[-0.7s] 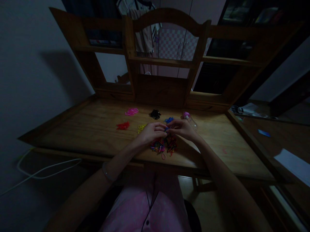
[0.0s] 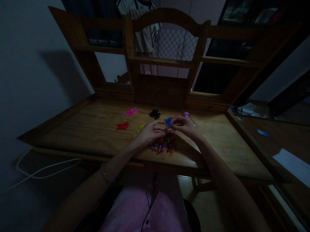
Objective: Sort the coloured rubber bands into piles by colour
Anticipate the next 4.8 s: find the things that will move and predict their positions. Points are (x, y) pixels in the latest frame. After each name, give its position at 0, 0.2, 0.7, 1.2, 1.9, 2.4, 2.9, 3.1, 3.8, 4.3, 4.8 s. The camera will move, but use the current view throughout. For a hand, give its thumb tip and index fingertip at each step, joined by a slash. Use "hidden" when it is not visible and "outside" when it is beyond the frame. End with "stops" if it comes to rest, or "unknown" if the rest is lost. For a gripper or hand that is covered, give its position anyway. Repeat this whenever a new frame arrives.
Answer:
left hand: (168, 135)/(167, 124) (166, 133)/(165, 123) (160, 133)/(161, 123) (157, 139)/(159, 134) (151, 137)/(156, 132) (149, 140)/(150, 139) (151, 140)/(150, 140) (157, 138)/(156, 136) (156, 132)/(159, 132) (157, 133)/(157, 134) (158, 126)/(161, 124)
right hand: (171, 126)/(171, 125) (173, 123)/(174, 122) (174, 122)/(172, 121) (172, 124)/(170, 124) (173, 123)/(170, 123) (174, 123)/(172, 124) (173, 122)/(172, 123) (166, 133)/(163, 128) (175, 122)/(174, 123) stops

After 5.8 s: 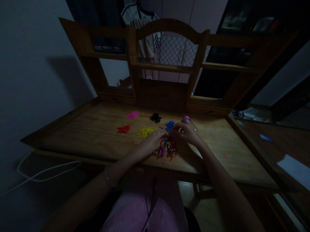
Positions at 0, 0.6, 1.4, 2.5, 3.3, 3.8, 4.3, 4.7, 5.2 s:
red rubber band: hidden hidden hidden hidden (168, 132) (126, 126) hidden hidden hidden
left hand: (163, 138)/(170, 138) (164, 138)/(169, 138) (171, 138)/(174, 132) (160, 131)/(159, 130) (170, 134)/(172, 132) (126, 125)/(127, 125) (150, 143)/(157, 141) (147, 150)/(161, 141) (151, 147)/(160, 144)

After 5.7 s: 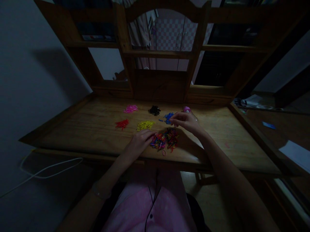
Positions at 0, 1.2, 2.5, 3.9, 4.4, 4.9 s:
small bunch of red rubber bands: (155, 135) (163, 129) (162, 131) (160, 132) (163, 130) (162, 129)
left hand: (154, 137)/(159, 133) (164, 131)/(163, 127) (163, 129)/(166, 128) (167, 136)/(165, 128) (165, 135)/(165, 126) (161, 130)/(163, 126)
right hand: (171, 121)/(170, 122) (169, 126)/(168, 124) (165, 129)/(164, 129) (163, 133)/(162, 132) (166, 128)/(165, 128) (168, 123)/(168, 124)

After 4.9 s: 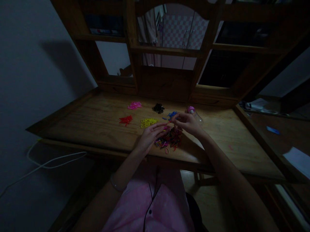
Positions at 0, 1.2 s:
left hand: (165, 128)/(168, 124) (156, 122)/(164, 122)

